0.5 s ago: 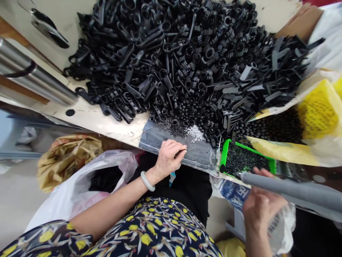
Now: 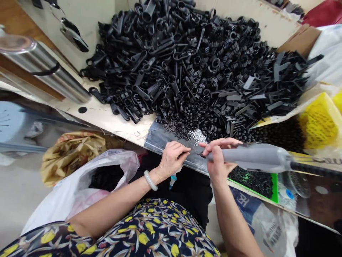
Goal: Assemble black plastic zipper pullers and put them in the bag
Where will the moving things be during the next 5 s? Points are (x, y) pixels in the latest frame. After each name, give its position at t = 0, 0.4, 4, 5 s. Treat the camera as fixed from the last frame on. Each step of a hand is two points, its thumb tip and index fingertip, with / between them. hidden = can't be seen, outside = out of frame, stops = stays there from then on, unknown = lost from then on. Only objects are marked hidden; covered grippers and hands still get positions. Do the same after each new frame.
grey electric screwdriver: (251, 157) (239, 149) (267, 203) (267, 203)
black plastic zipper puller: hidden hidden (155, 148) (163, 129)
left hand: (189, 152)/(190, 152) (189, 152)/(190, 152) (155, 157)/(152, 150) (165, 132)/(163, 134)
right hand: (214, 145)/(223, 143) (205, 141)/(214, 141) (228, 191)/(208, 179) (176, 133)/(175, 134)

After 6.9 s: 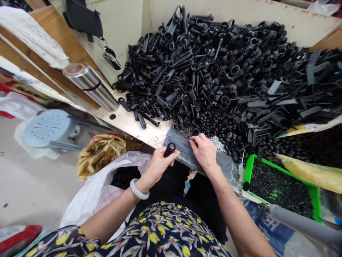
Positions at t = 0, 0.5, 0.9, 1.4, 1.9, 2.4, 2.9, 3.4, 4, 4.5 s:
black plastic zipper puller: (169, 150) (178, 148) (185, 155) (184, 160) (184, 161) (184, 161) (185, 160) (184, 158) (186, 160) (186, 163)
left hand: (180, 151)/(177, 156) (190, 151)/(187, 155) (196, 158)/(191, 162) (195, 164)/(187, 168) (195, 164)/(187, 169) (196, 166)/(189, 170) (197, 167)/(191, 169) (196, 161)/(191, 165) (197, 164)/(193, 167) (193, 168)/(195, 163)
right hand: (192, 139)/(191, 140) (199, 153)/(197, 153) (200, 161)/(196, 159) (199, 166)/(196, 165) (198, 167)/(194, 166) (198, 168)/(194, 168) (198, 168)/(195, 168) (197, 168)/(195, 161) (197, 166)/(196, 165) (201, 167)/(201, 166)

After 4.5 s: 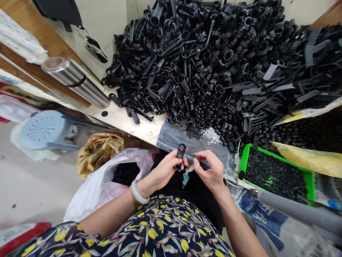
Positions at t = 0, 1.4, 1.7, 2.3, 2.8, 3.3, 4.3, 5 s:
black plastic zipper puller: (180, 156) (184, 157) (183, 156) (183, 156) (182, 154) (189, 146) (189, 151) (183, 148)
left hand: (186, 160)/(189, 155) (187, 167)/(189, 152) (185, 165)/(188, 152) (186, 167)/(187, 151) (188, 164)/(186, 153) (196, 150)/(191, 148) (191, 150)/(195, 144) (187, 144)/(190, 146)
right hand: (196, 159)/(195, 158) (189, 160)/(187, 158) (189, 158)/(188, 158) (189, 162)/(183, 161) (195, 166)/(186, 157) (236, 145)/(236, 151) (194, 158)/(192, 150) (194, 164)/(196, 156)

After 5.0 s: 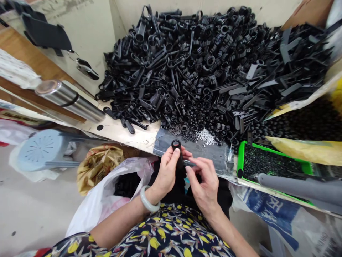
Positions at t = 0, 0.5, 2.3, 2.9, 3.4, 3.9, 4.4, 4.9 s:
black plastic zipper puller: (178, 153) (181, 154) (185, 158) (181, 154) (193, 153) (194, 152) (195, 152) (196, 150)
left hand: (181, 149)/(185, 150) (185, 156)/(190, 152) (183, 164)/(186, 158) (163, 150)/(166, 141) (195, 140)/(197, 141) (214, 142)/(214, 144) (228, 146)/(228, 147) (198, 151)/(196, 146)
right hand: (190, 167)/(191, 160) (183, 165)/(180, 164) (183, 165)/(180, 152) (191, 156)/(191, 155) (217, 151)/(213, 149) (207, 157)/(204, 159) (206, 158)/(203, 160) (211, 152)/(209, 149)

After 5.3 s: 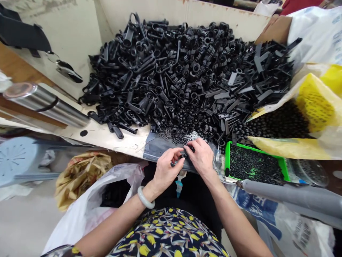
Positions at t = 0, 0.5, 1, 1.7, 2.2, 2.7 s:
grey electric screwdriver: (297, 197) (297, 197) (297, 197) (297, 197) (277, 174) (261, 154)
black plastic zipper puller: (182, 156) (187, 154) (189, 155) (184, 154) hidden hidden
left hand: (182, 158)/(184, 151) (187, 156)/(190, 154) (188, 157)/(189, 155) (187, 156)/(187, 158) stops
right hand: (186, 145)/(188, 146) (191, 149)/(191, 151) (195, 155)/(194, 158) (187, 154)/(188, 157) unknown

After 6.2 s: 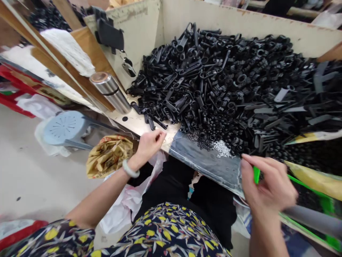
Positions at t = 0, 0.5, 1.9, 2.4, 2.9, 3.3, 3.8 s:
black plastic zipper puller: hidden (166, 125) (180, 144) (183, 151) (187, 164) (188, 146) (192, 143)
left hand: (165, 136)/(164, 141) (169, 120)/(164, 128) (183, 147)/(178, 147) (190, 157)/(189, 152) (194, 167)/(191, 167) (190, 148)/(187, 151) (195, 146)/(192, 148)

